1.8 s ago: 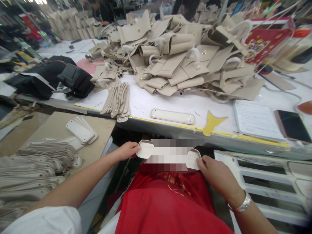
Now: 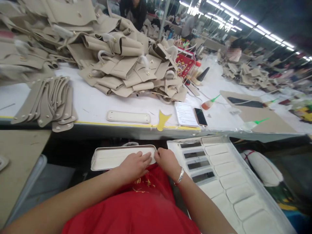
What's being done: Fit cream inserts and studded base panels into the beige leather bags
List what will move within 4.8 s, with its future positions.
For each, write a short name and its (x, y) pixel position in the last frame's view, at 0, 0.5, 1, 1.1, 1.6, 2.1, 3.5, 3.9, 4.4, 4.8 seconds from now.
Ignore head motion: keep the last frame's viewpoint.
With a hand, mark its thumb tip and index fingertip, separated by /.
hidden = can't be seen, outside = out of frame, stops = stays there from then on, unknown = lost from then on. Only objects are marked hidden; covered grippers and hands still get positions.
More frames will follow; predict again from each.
left hand: (149, 170)/(153, 161) (149, 171)/(152, 160) (148, 173)/(152, 160) (149, 173)/(152, 160) (98, 151)/(97, 150) (105, 154)/(107, 145) (131, 152)/(138, 151) (113, 152)/(122, 152) (97, 154)/(106, 152) (110, 162)/(115, 153)
right hand: (157, 152)/(159, 157) (157, 152)/(159, 158) (155, 151)/(158, 155) (154, 152)/(157, 155) (151, 153)/(156, 154) (152, 153)/(154, 148) (140, 149)/(143, 146) (126, 149)/(131, 146) (108, 151)/(113, 146) (138, 149)/(139, 145)

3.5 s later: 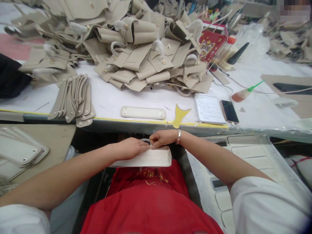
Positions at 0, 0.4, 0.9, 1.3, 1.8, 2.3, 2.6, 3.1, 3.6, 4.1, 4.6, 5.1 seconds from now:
beige leather bag with cream insert: (140, 158) (137, 156) (136, 156) (138, 158) (138, 159) (137, 158) (137, 157) (139, 156) (138, 154) (135, 155) stops
left hand: (144, 151)/(151, 151) (125, 151)/(134, 150) (111, 151)/(119, 150) (123, 161)/(128, 152) (146, 171)/(148, 168) (148, 167)/(147, 167) (149, 165)/(145, 166) (150, 165)/(147, 164) (146, 161)/(146, 157) (140, 160)/(137, 162) (130, 158)/(128, 161) (122, 160)/(124, 161)
right hand: (153, 149)/(156, 146) (138, 148)/(143, 145) (121, 149)/(126, 143) (150, 150)/(151, 145) (162, 172)/(160, 171) (162, 170)/(160, 169) (164, 168)/(167, 163) (163, 164)/(160, 173) (156, 161)/(151, 166) (146, 162)/(141, 167) (138, 159)/(134, 165) (127, 158)/(124, 165)

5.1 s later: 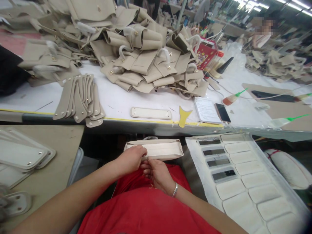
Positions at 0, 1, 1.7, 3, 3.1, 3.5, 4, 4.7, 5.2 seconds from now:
beige leather bag with cream insert: (154, 150) (161, 152) (156, 154) (166, 157) (165, 157) (165, 158) (163, 159) (160, 156) (162, 155)
yellow plastic forked scraper: (184, 116) (184, 116) (186, 118) (190, 150) (190, 149) (185, 147) (169, 143) (209, 165) (199, 165)
left hand: (143, 158)/(144, 159) (149, 152)/(151, 143) (173, 165)/(173, 145) (184, 142)/(179, 148) (183, 143)/(177, 149) (180, 146)/(175, 151) (167, 146)/(161, 146) (186, 167)/(181, 143) (184, 160)/(185, 142)

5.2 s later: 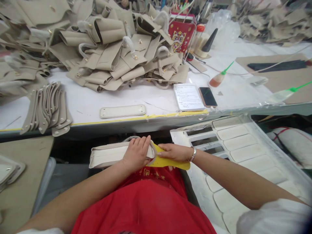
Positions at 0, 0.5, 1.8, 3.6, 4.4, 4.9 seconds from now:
beige leather bag with cream insert: (122, 155) (117, 156) (117, 157) (124, 153) (117, 156) (112, 158)
yellow plastic forked scraper: (166, 159) (159, 160) hidden (104, 141) (116, 150) (97, 180)
left hand: (150, 156)/(150, 137) (144, 154)/(151, 140) (145, 163)/(147, 144) (87, 150)/(95, 145) (87, 150)/(97, 148) (81, 155)/(94, 150)
right hand: (158, 156)/(158, 156) (152, 155)/(154, 159) unknown

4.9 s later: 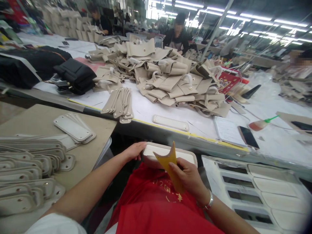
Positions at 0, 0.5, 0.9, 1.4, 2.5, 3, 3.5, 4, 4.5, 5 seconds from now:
yellow plastic forked scraper: (171, 166) (154, 173) (146, 171) (147, 170) (143, 171) (178, 147) (202, 130) stops
left hand: (148, 144)/(150, 145) (141, 139)/(154, 141) (139, 140)/(153, 141) (147, 140)/(152, 141) (161, 146)/(157, 144) (150, 133)/(152, 135) (150, 146)/(150, 144) (150, 148)/(148, 145) (150, 150)/(149, 142) (153, 143)/(153, 135)
right hand: (171, 163)/(172, 169) (158, 168)/(156, 172) (152, 161)/(149, 167) (154, 157)/(148, 165) (152, 162)/(150, 166) unknown

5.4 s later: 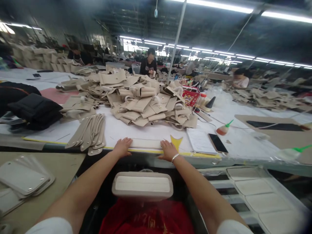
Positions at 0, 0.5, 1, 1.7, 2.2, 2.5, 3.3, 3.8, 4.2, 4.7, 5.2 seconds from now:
studded beige base panel: (146, 144) (143, 156) (143, 184) (143, 182) (144, 181) (143, 181) (142, 183) (145, 184) stops
left hand: (132, 154)/(134, 142) (125, 155)/(123, 160) (125, 184)/(121, 187) (123, 180)/(117, 186) (119, 177)/(112, 185) (118, 177)/(111, 185) (127, 180)/(124, 171) (169, 195)/(169, 176) stops
right hand: (159, 158)/(161, 143) (168, 152)/(169, 156) (171, 182)/(175, 189) (170, 182)/(175, 190) (166, 180)/(173, 189) (165, 180)/(172, 189) (168, 181)/(173, 189) (170, 183)/(175, 190) (171, 182)/(175, 190) stops

